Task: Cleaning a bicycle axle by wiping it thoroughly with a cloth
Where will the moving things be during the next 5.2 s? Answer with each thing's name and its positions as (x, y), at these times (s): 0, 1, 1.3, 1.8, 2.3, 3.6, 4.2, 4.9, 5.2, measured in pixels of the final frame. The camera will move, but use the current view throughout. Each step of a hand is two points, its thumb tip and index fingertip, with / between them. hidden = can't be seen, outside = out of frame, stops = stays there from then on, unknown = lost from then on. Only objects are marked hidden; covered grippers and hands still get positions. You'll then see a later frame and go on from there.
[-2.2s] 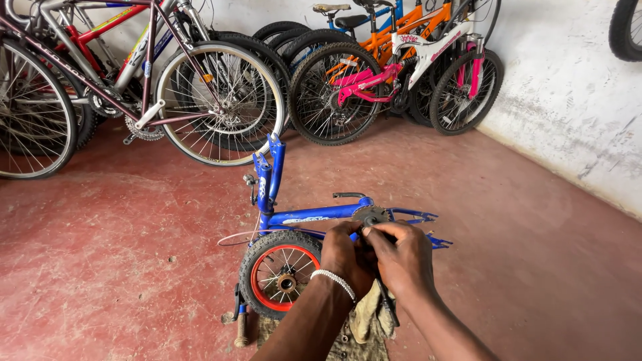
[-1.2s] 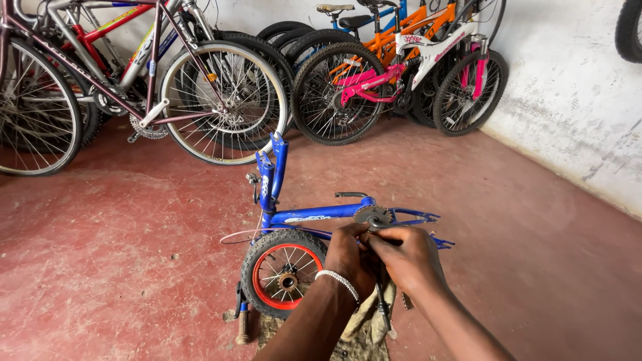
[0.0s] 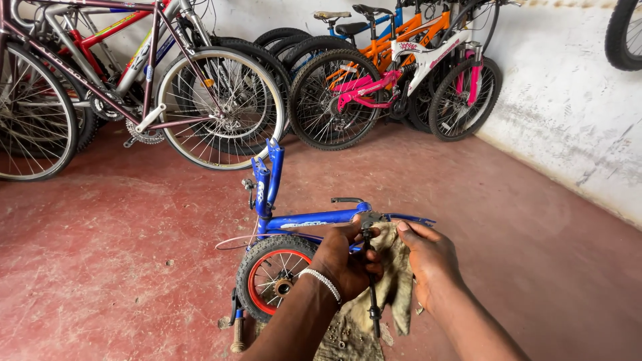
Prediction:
black metal bicycle axle: (371, 283) (373, 281) (366, 273) (369, 277) (371, 282) (333, 287) (323, 277) hidden hidden
dirty olive wiping cloth: (391, 281) (369, 313) (365, 324) (374, 332) (364, 305) (380, 272) (406, 286) (386, 290) (381, 284)
left hand: (360, 215)/(375, 231) (364, 213)/(371, 223) (363, 214)/(372, 216) (363, 218)/(369, 220) (337, 213)/(364, 219) (346, 204)/(341, 223) (313, 194)/(325, 223) (364, 200)/(401, 238) (371, 206)/(401, 249)
right hand: (397, 224)/(397, 220) (377, 237)/(373, 233) (366, 237)/(367, 233) (363, 242)/(364, 254) (369, 233)/(368, 226) (401, 222)/(404, 244) (412, 226)/(408, 238) (372, 246)/(372, 256) (388, 252)/(376, 246)

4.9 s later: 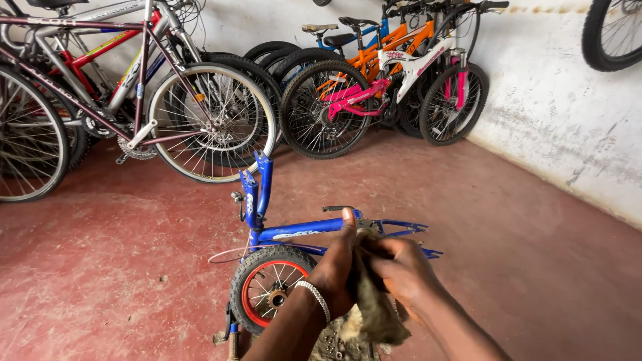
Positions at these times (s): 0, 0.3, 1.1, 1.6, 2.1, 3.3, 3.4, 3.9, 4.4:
black metal bicycle axle: hidden hidden (347, 300) (359, 278) (364, 289) (376, 295) (376, 296) (383, 293) (375, 288)
dirty olive wiping cloth: (373, 296) (369, 289) (373, 269) (403, 289) (378, 297) (381, 306) (381, 317) (383, 313) (403, 305)
left hand: (348, 207)/(385, 243) (356, 213)/(386, 254) (360, 233)/(369, 244) (359, 242)/(362, 221) (363, 262)/(360, 234) (370, 246)/(366, 232) (372, 252)/(367, 234) (378, 250)/(373, 232) (369, 244)/(368, 244)
right hand: (358, 252)/(359, 262) (375, 258)/(363, 252) (392, 228)/(385, 233) (403, 225)/(390, 249) (369, 244)/(363, 246) (379, 243)/(373, 245) (378, 242)/(372, 247) (391, 241)/(385, 255) (385, 236)/(381, 237)

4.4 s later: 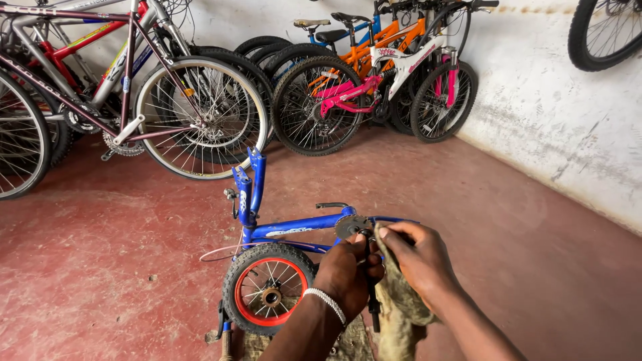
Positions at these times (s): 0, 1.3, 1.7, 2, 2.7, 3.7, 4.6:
black metal bicycle axle: (371, 283) (370, 280) (371, 291) (369, 279) hidden (378, 286) (391, 273)
dirty olive wiping cloth: (399, 299) (385, 304) (396, 334) (387, 313) (389, 337) (392, 308) (396, 281)
left hand: (366, 239)/(364, 239) (354, 218)/(363, 225) (364, 226)/(363, 242) (360, 232)/(370, 243) (370, 229)/(382, 238) (367, 232)/(381, 231) (385, 255)/(373, 246)
right hand: (382, 230)/(378, 232) (362, 231)/(367, 235) (369, 242)/(361, 246) (367, 245)/(371, 240) (369, 246)/(370, 247) (381, 240)/(385, 241) (395, 224)/(393, 215)

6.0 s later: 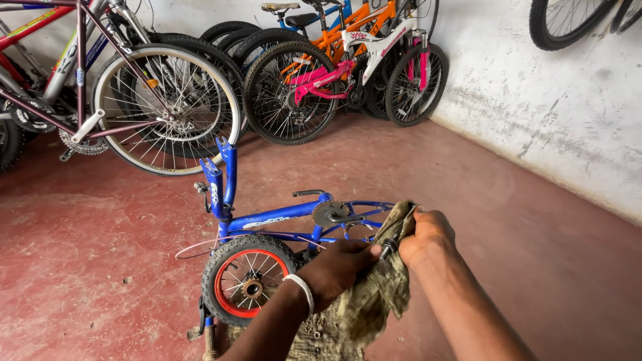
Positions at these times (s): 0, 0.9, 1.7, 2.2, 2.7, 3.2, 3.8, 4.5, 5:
black metal bicycle axle: (395, 235) (392, 238) (348, 229) (326, 221) (316, 232) (330, 230) (325, 236) (315, 232) (315, 222)
dirty olive wiping cloth: (381, 276) (402, 246) (387, 244) (347, 283) (333, 285) (342, 284) (396, 248) (327, 291) (333, 282)
left hand: (384, 246)/(390, 266) (380, 245)/(373, 266) (329, 216)/(325, 222) (319, 217)/(317, 226) (313, 220)/(318, 227) (322, 209)/(323, 212) (303, 204)/(312, 198) (313, 208)/(309, 209) (295, 201)/(293, 199)
right hand: (414, 210)/(417, 206) (426, 212)/(433, 212) (382, 189)/(382, 183) (322, 230)/(327, 223) (322, 225)/(329, 229) (373, 209)/(377, 216) (445, 180)/(452, 186) (319, 242)/(323, 232) (331, 235)/(337, 234)

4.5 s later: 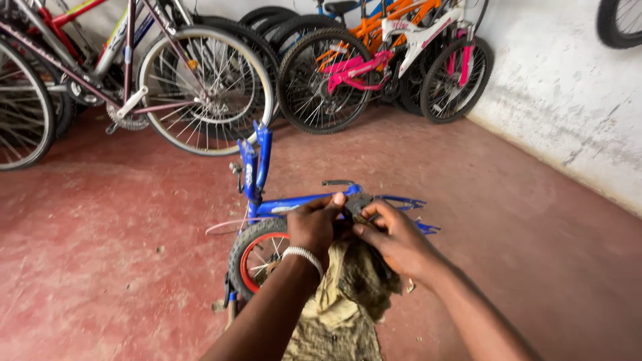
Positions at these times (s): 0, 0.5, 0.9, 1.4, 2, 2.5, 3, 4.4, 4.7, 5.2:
black metal bicycle axle: (348, 221) (350, 211) (342, 205) (355, 224) (359, 223) (350, 211) (341, 215) (337, 214) (334, 209) (324, 201)
dirty olive wiping cloth: (356, 281) (363, 272) (376, 269) (372, 277) (361, 272) (384, 249) (355, 271) (343, 260) (356, 237) (368, 258)
left hand: (349, 197)/(343, 198) (333, 188)/(330, 186) (332, 197)/(322, 187) (349, 207)/(328, 203) (355, 208)/(342, 201) (338, 198)/(331, 186) (301, 179)/(321, 197) (272, 166)/(298, 192) (269, 177)/(297, 195) (256, 173)/(281, 190)
right hand: (352, 231)/(357, 221) (366, 225)/(371, 225) (374, 217)/(370, 211) (364, 231)/(364, 227) (360, 222)/(362, 218) (388, 204)/(388, 208) (350, 232)/(351, 218) (349, 202)/(346, 219) (385, 191)/(381, 191) (354, 200)/(350, 194)

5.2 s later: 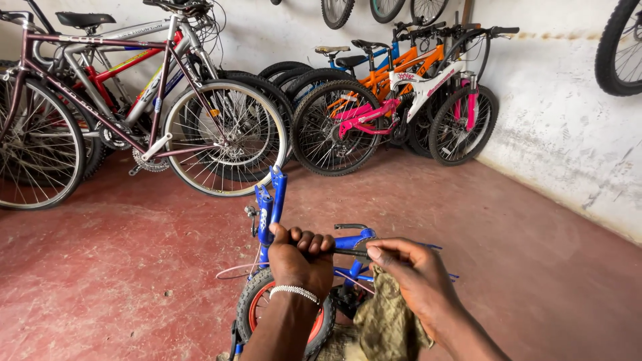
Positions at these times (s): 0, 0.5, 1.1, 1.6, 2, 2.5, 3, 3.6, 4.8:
black metal bicycle axle: (339, 252) (342, 246) (348, 241) (335, 247) (336, 240) (335, 242) (327, 246) (330, 244) (338, 240)
dirty olive wiping cloth: (386, 316) (390, 320) (396, 324) (390, 323) (393, 330) (385, 336) (380, 328) (381, 335) (386, 331)
left hand: (271, 222)/(296, 239) (289, 207)/(319, 209) (348, 236)/(333, 212) (337, 217)/(328, 235) (344, 243)/(335, 226) (339, 248)/(333, 226) (336, 220)/(333, 231) (341, 224)/(318, 246) (350, 236)/(343, 226)
right hand: (370, 252)/(366, 245) (384, 245)/(368, 253) (382, 264)/(382, 249) (373, 260)/(370, 246) (376, 261)/(373, 252) (367, 265)/(365, 260) (357, 273)/(362, 257) (360, 271)/(365, 261) (367, 269)/(369, 257)

